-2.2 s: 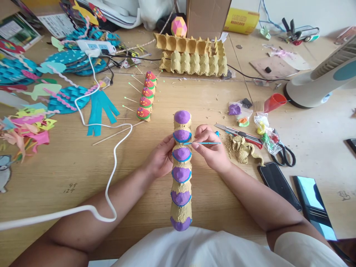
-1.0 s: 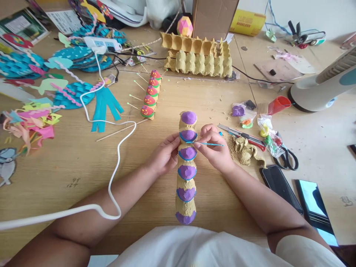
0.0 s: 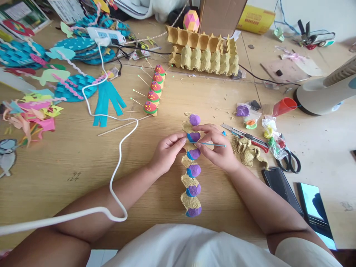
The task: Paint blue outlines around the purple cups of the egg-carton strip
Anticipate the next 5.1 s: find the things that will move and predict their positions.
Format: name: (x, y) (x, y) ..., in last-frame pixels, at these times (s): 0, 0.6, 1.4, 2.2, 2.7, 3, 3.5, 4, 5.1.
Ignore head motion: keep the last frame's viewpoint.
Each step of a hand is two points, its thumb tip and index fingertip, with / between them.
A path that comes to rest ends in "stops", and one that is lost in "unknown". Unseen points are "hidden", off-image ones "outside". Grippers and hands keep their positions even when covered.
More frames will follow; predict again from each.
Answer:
left hand: (187, 138)/(188, 135) (188, 139)/(191, 136) (189, 139)/(192, 137) (188, 139)/(192, 137) (190, 140)/(193, 137) (190, 140)/(193, 137) stops

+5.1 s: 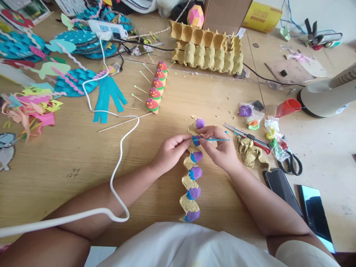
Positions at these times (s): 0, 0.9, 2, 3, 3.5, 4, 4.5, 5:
egg-carton strip with purple cups: (193, 168) (194, 170) (194, 170) (187, 161) (192, 161) (193, 161) (191, 161) (190, 162)
left hand: (193, 139)/(197, 138) (194, 142)/(198, 139) (193, 142)/(199, 139) (185, 131)/(187, 130) (189, 136)/(189, 133) stops

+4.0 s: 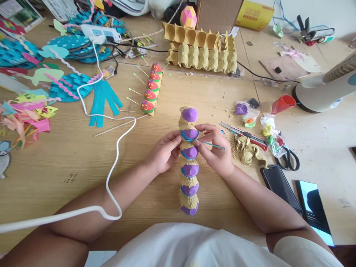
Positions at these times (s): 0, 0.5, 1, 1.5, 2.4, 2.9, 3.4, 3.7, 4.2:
egg-carton strip with purple cups: (189, 161) (187, 161) (187, 162) (186, 164) (183, 164) (179, 165) (176, 164) (178, 165) (175, 164)

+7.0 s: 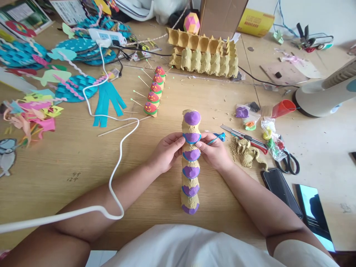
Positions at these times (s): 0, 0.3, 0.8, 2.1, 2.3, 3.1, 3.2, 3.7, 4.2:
right hand: (196, 143)/(195, 139) (198, 140)/(195, 141) (198, 142)/(196, 143) (200, 136)/(198, 142) (199, 137)/(197, 142) (196, 141)/(193, 141) (195, 141)/(192, 141) (192, 143)/(191, 143) (194, 146)/(194, 145)

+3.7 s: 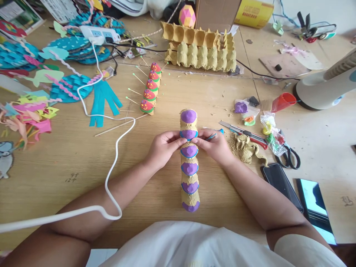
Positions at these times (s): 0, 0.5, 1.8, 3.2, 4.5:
right hand: (190, 140)/(189, 140) (191, 143)/(192, 142) (194, 139)/(195, 146) (190, 141)/(193, 143) (198, 134)/(198, 142)

